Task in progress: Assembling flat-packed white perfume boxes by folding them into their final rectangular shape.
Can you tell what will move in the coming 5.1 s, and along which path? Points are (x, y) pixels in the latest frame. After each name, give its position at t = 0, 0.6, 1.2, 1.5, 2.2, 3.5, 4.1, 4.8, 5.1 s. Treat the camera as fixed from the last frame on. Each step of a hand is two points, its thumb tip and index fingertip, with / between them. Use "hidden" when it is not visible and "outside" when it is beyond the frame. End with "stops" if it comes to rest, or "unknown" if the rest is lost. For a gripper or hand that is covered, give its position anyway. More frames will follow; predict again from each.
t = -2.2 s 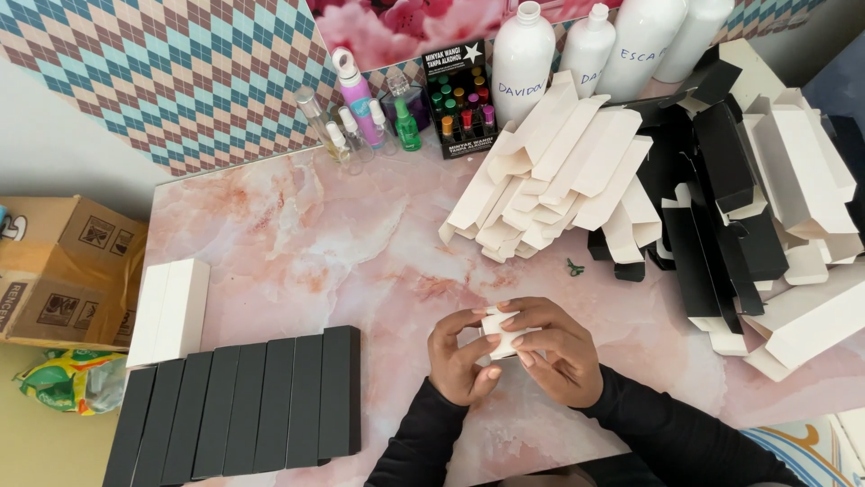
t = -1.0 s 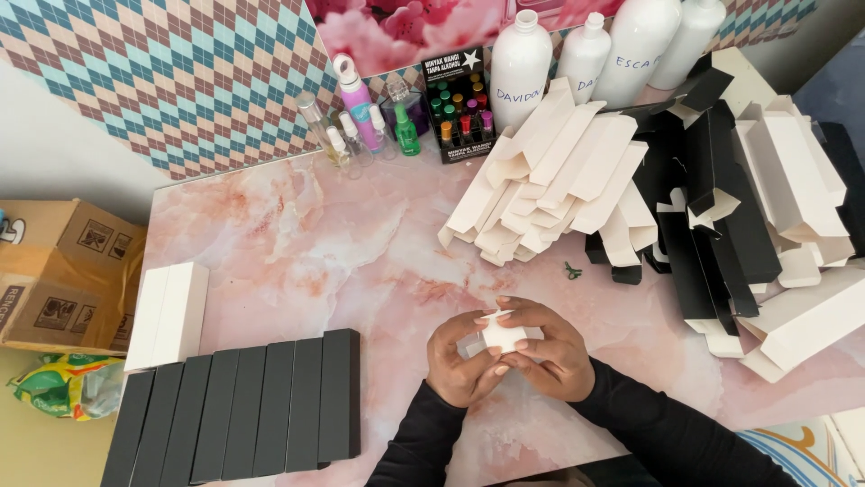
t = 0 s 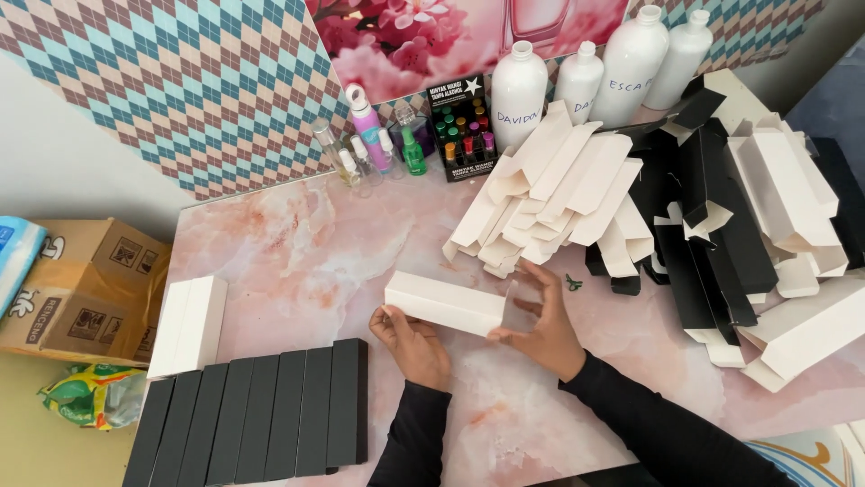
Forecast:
white perfume box: (446, 304) (475, 317) (490, 332) (495, 335) (506, 339) (510, 340) (512, 341) (508, 340) (501, 336)
left hand: (385, 311)/(389, 309) (418, 297)/(431, 299) (471, 344)/(450, 304) (477, 352)/(473, 315) (495, 361)/(498, 327) (499, 368)/(501, 354) (502, 370)/(503, 356) (499, 364)/(502, 354) (489, 361)/(498, 341)
right hand: (486, 337)/(527, 262) (474, 364)/(483, 294) (493, 349)/(490, 343) (493, 351)/(490, 349) (518, 360)/(508, 335) (531, 359)/(519, 354) (536, 355)/(527, 351) (519, 359)/(519, 349) (511, 355)/(513, 344)

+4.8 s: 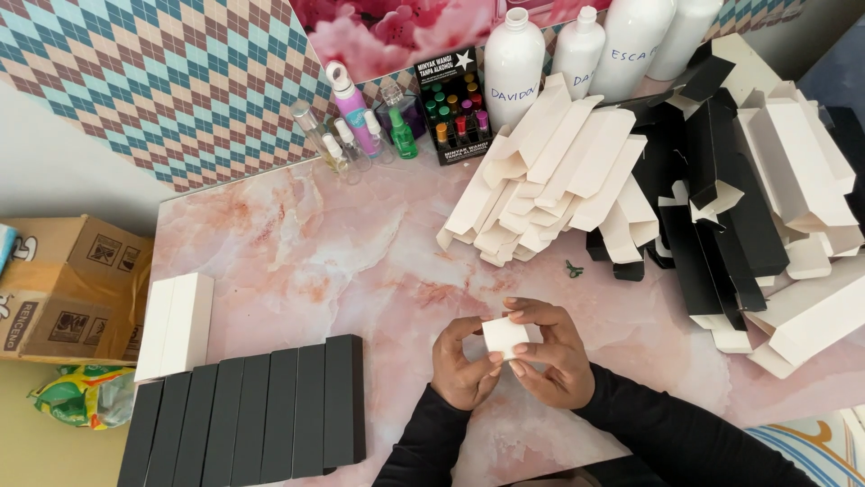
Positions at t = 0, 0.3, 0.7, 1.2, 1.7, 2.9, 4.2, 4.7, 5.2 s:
white perfume box: (506, 340) (498, 335) (455, 332) (478, 317) (493, 334) (491, 337) (515, 323) (496, 319) (507, 323)
left hand: (497, 363)/(500, 354) (486, 361)/(496, 339) (412, 305)/(409, 280) (452, 297)/(446, 269) (466, 306)/(483, 286) (467, 301)/(491, 281) (495, 332)/(513, 295) (470, 304)/(485, 284) (480, 311)/(503, 290)
right hand: (518, 360)/(517, 351) (509, 355)/(511, 346) (482, 344)/(481, 287) (493, 316)/(495, 266) (510, 296)/(537, 245) (506, 313)/(532, 241) (527, 287)/(531, 250) (479, 351)/(530, 246) (520, 288)/(552, 232)

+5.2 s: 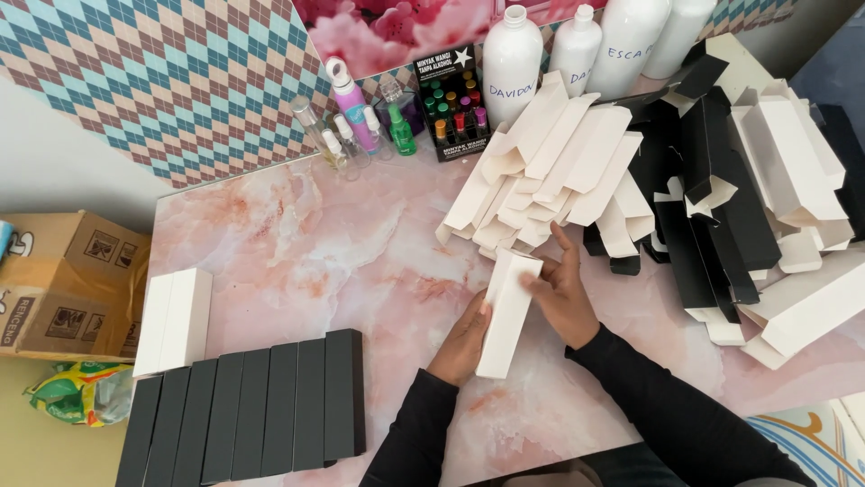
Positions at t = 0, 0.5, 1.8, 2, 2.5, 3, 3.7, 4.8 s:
white perfume box: (508, 314) (513, 320) (499, 299) (491, 299) (511, 303) (520, 310) (521, 311) (500, 320)
left hand: (482, 301)/(504, 281) (518, 348)/(513, 285) (482, 299)/(485, 271) (469, 288)/(481, 266) (513, 326)/(491, 270) (522, 337)/(502, 273) (524, 341)/(504, 276) (478, 295)/(502, 280)
right hand: (521, 278)/(552, 224) (536, 270)/(555, 227) (498, 308)/(523, 235) (479, 356)/(519, 244) (499, 308)/(527, 234) (507, 290)/(528, 247) (533, 264)/(532, 249) (531, 271)/(535, 237)

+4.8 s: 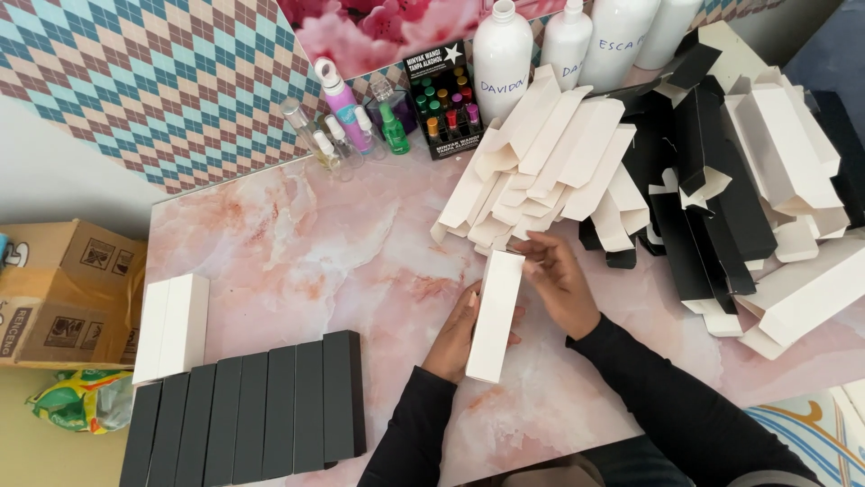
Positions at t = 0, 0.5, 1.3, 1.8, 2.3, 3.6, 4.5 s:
white perfume box: (495, 317) (505, 321) (494, 292) (507, 307) (492, 295) (516, 273) (421, 293)
left hand: (473, 292)/(496, 277) (491, 302)/(513, 281) (477, 295)/(490, 275) (486, 303)/(501, 286) (465, 281)/(486, 249) (513, 322)/(497, 282) (385, 377)/(381, 345)
right hand: (525, 267)/(528, 233) (540, 249)/(535, 272) (497, 307)/(528, 229) (535, 251)/(544, 234) (482, 328)/(510, 239) (544, 238)/(548, 227) (437, 286)/(436, 252)

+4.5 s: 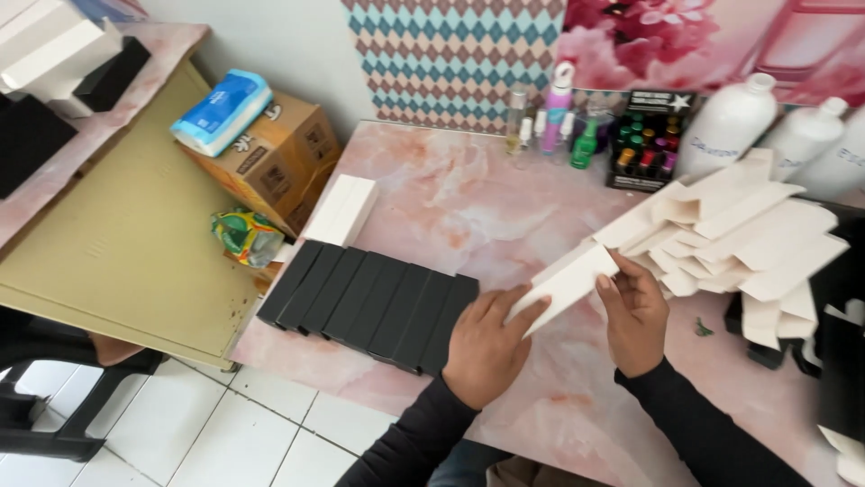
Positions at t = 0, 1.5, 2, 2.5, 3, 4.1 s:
white perfume box: (561, 287) (379, 220) (374, 215) (372, 225) stops
flat-packed white perfume box: (703, 193) (703, 193) (703, 193) (703, 193) (703, 193) (737, 201)
left hand: (523, 328)/(544, 299) (369, 242)/(368, 212) (373, 231)/(366, 181) (521, 336)/(554, 296) (612, 378)/(647, 342) (709, 242)/(718, 223)
right hand: (603, 280)/(614, 253) (365, 215)/(386, 186) (372, 216)/(376, 202) (523, 329)/(513, 321) (606, 365)/(600, 355) (706, 249)/(731, 209)

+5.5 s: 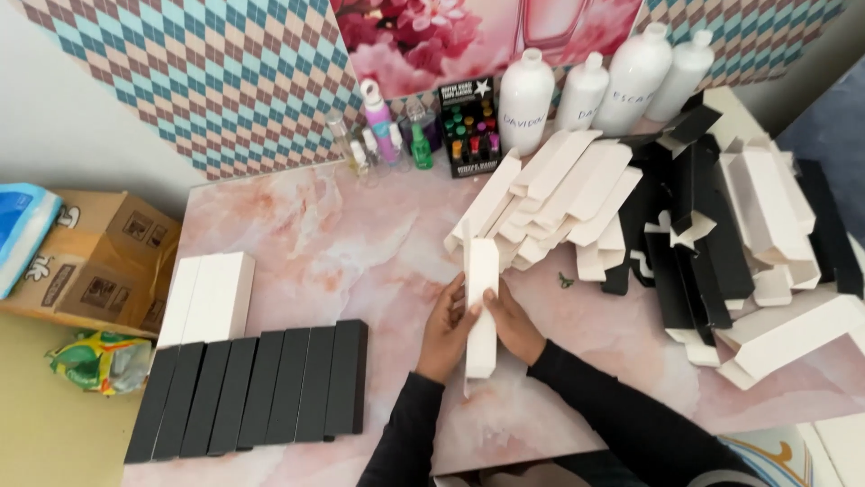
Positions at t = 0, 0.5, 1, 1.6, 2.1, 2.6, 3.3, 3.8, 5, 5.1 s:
flat-packed white perfume box: (480, 307) (464, 304) (472, 322) (474, 348) (482, 357) stops
left hand: (479, 306)/(463, 273) (463, 299)/(459, 280) (471, 304)/(467, 295) (463, 302)/(441, 274) (469, 304)/(459, 289) (465, 301)/(468, 292) (456, 297)/(462, 286) (458, 294)/(468, 292) (478, 315)/(465, 296) (479, 314)/(463, 294)
right hand: (483, 282)/(476, 264) (472, 296)/(475, 288) (486, 289)/(485, 266) (479, 294)/(481, 303) (481, 294)/(486, 306) (483, 293)/(485, 302) (474, 298)/(473, 297) (483, 289)/(485, 294) (475, 297)/(479, 299) (477, 297)/(479, 298)

